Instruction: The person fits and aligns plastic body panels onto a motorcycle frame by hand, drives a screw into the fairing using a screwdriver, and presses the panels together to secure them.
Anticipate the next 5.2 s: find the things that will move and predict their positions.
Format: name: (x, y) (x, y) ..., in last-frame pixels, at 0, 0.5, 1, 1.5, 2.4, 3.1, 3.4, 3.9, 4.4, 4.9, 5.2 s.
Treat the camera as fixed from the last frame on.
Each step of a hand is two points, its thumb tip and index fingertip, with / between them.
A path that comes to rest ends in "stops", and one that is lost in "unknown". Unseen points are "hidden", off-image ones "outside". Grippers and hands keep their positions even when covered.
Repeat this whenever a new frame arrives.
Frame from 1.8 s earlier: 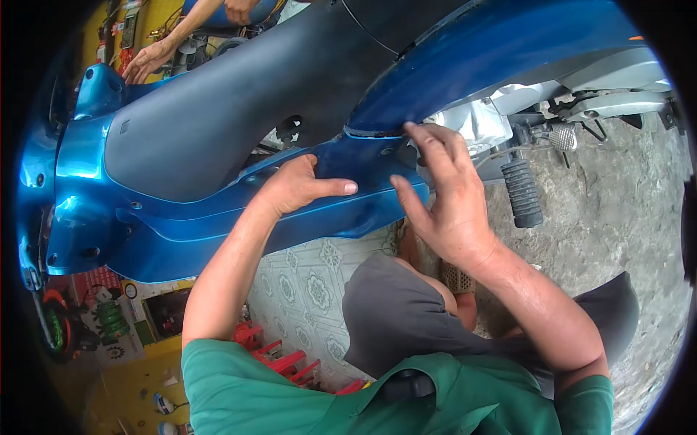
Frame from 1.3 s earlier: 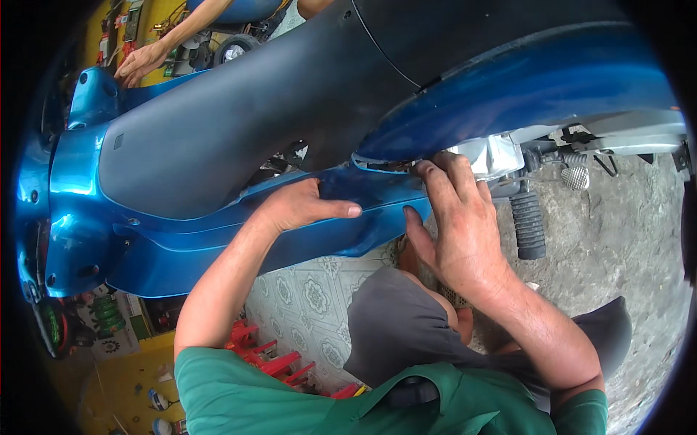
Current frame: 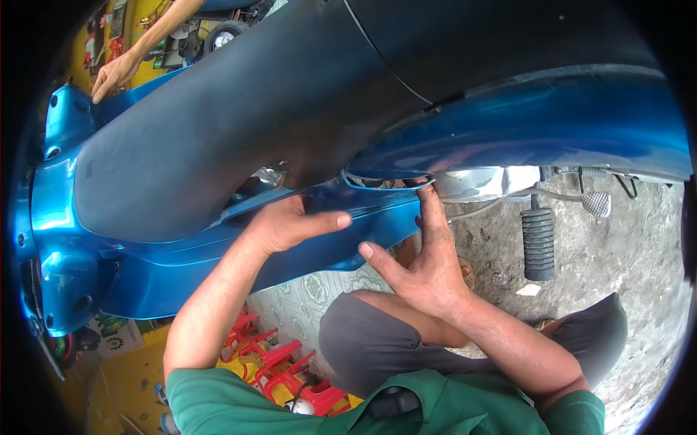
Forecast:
left hand: (343, 221)/(340, 196) (336, 232)/(343, 194) (349, 236)/(346, 197) (345, 244)/(335, 202) (353, 249)/(347, 187) (352, 245)/(354, 185) (352, 244)/(352, 187) (358, 226)/(346, 188) (375, 177)/(361, 160) (351, 167)/(322, 191) (363, 157)/(323, 177)
right hand: (368, 254)/(420, 179) (373, 261)/(431, 187) (371, 258)/(436, 173) (362, 267)/(428, 182) (380, 252)/(426, 186) (398, 267)/(421, 186) (398, 268)/(421, 183) (376, 270)/(409, 190) (390, 243)/(432, 171) (369, 214)/(418, 154) (380, 196)/(431, 140)

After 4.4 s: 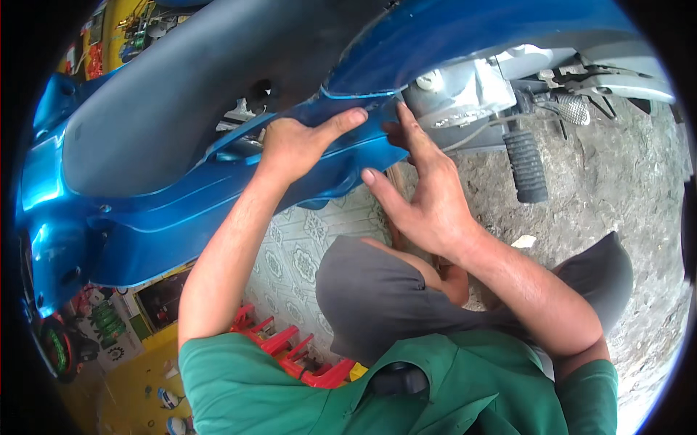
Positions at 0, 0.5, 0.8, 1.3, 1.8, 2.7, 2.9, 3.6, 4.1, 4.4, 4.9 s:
blue plastic leg shield fairing: (207, 212) (211, 213) (206, 201) (203, 191) (203, 180) (210, 182) (213, 184) (211, 190) (217, 199) (218, 182) (219, 179)
left hand: (357, 114)/(342, 105) (332, 101)/(306, 134) (344, 95)/(306, 123) (333, 88)/(320, 90) (337, 100)/(329, 103) (372, 98)/(335, 84) (370, 106)/(321, 99) (350, 83)/(320, 120) (325, 91)/(305, 89) (369, 85)/(314, 89) (361, 87)/(315, 90)
right hand: (376, 171)/(410, 97) (352, 143)/(396, 93) (363, 126)/(408, 79) (357, 144)/(397, 76) (349, 134)/(389, 78) (389, 109)/(392, 88) (388, 111)/(384, 100) (467, 55)/(491, 37) (515, 36)/(508, 25) (512, 13)/(512, 17) (512, 5)/(522, 2)

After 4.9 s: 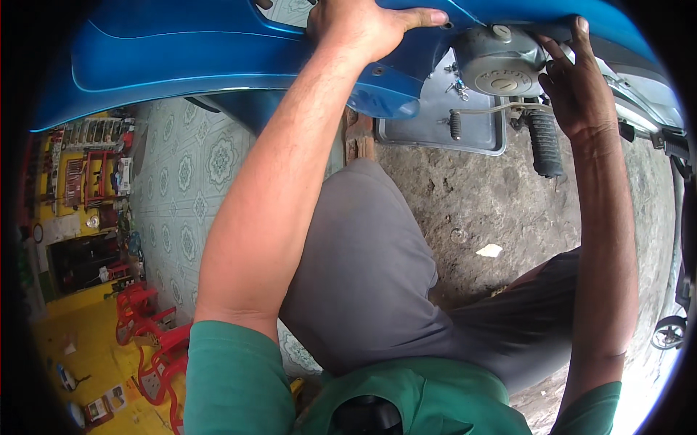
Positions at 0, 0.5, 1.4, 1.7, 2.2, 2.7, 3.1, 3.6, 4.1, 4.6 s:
blue plastic leg shield fairing: (207, 46) (210, 53) (211, 49) (224, 45) (215, 66) (207, 60) (203, 64) (205, 56) (221, 61) (221, 61)
left hand: (436, 13)/(372, 5) (428, 12)/(372, 13) (426, 12)/(367, 11) (441, 2)/(393, 9) (385, 10)/(335, 10) (388, 15)/(348, 22) (429, 25)/(366, 24) (415, 25)/(355, 18) (362, 137)/(395, 142) (442, 103)/(432, 93)
right hand: (574, 23)/(564, 32) (575, 27)/(564, 42) (571, 24)/(554, 30) (584, 50)/(567, 52) (566, 224)/(566, 217) (540, 243)/(537, 227) (562, 196)/(564, 179) (513, 279)/(508, 234) (525, 265)/(528, 228) (585, 250)/(590, 219)

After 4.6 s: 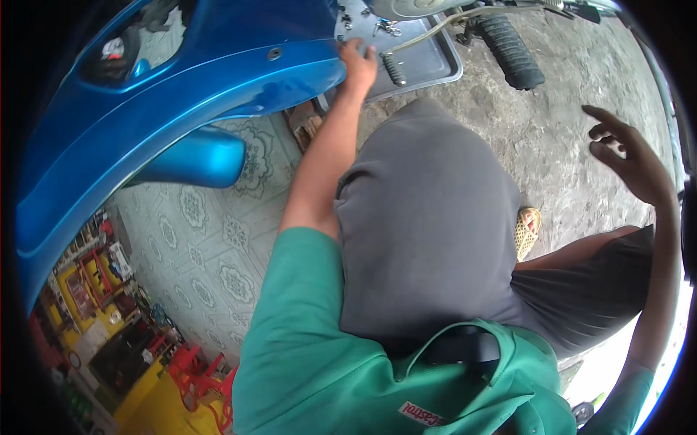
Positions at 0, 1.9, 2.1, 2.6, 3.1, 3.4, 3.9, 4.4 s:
left hand: (372, 47)/(358, 41) (458, 165)/(448, 166) (403, 165)/(398, 170) (327, 166)/(336, 163) (175, 123)/(191, 97) (270, 13)/(295, 4) (408, 80)/(422, 82) (403, 199)/(403, 197)
right hand: (592, 156)/(585, 118) (565, 145)/(558, 103) (558, 127)/(549, 86) (548, 94)/(557, 90) (547, 93)/(514, 46) (547, 82)/(507, 28) (570, 111)/(529, 42) (489, 202)/(418, 127)

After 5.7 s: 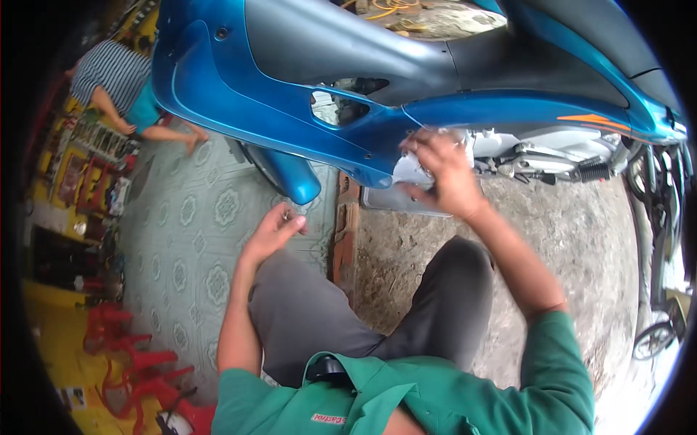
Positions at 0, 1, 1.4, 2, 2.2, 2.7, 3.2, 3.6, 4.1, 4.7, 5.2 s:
blue plastic leg shield fairing: (267, 116) (267, 116) (267, 116) (267, 116) (267, 116) (267, 116) (274, 106) (259, 102) (271, 104) (269, 95) (266, 93)
small metal screw: (288, 215) hidden hidden hidden hidden hidden hidden hidden (316, 119) (354, 76) (367, 70)
left hand: (298, 214)/(295, 218) (448, 117)/(447, 88) (449, 113)/(445, 84) (404, 107)/(411, 61) (403, 107)/(404, 61) (408, 111)/(407, 66) (390, 120)/(352, 95) (385, 112)/(347, 87) (375, 119)/(334, 101) (398, 102)/(372, 75) (403, 103)/(380, 75)
right hand: (411, 179)/(407, 142) (496, 129)/(481, 66) (490, 110)/(487, 65) (484, 112)/(501, 124) (478, 108)/(483, 115) (477, 109)/(490, 118) (414, 123)/(473, 131) (412, 112)/(475, 128) (409, 108)/(469, 125) (404, 110)/(466, 122) (416, 112)/(468, 121)

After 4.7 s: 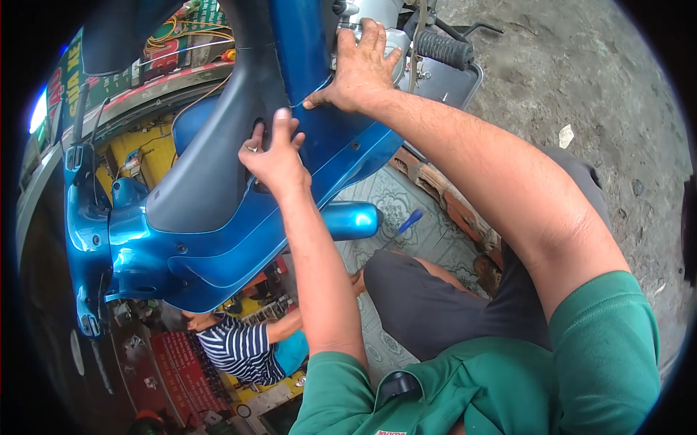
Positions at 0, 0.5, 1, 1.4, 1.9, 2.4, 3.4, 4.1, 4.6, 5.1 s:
long blue-handled screwdriver: (399, 233) (399, 233) (399, 233) (399, 233) (480, 192) (347, 312) (428, 215) (438, 205) (432, 209) (370, 221)
small metal screw: (254, 149) (253, 133) (295, 141) (334, 151) (385, 166) (373, 155) (340, 127) (319, 136) (313, 142) (296, 168)
left hand: (292, 111)/(264, 125) (301, 101)/(264, 119) (307, 99)/(269, 117) (323, 178)/(325, 174) (387, 172)/(390, 156) (387, 151)/(396, 143) (311, 122)/(320, 123) (278, 115)/(314, 124) stops
right hand: (311, 99)/(345, 30) (318, 86)/(339, 30) (360, 145)/(366, 123) (515, 140)/(512, 132) (522, 160)/(522, 156) (532, 166)/(523, 157) (489, 259)/(478, 215) (484, 272)/(471, 229) (457, 285)/(452, 241) (335, 304)/(349, 262)

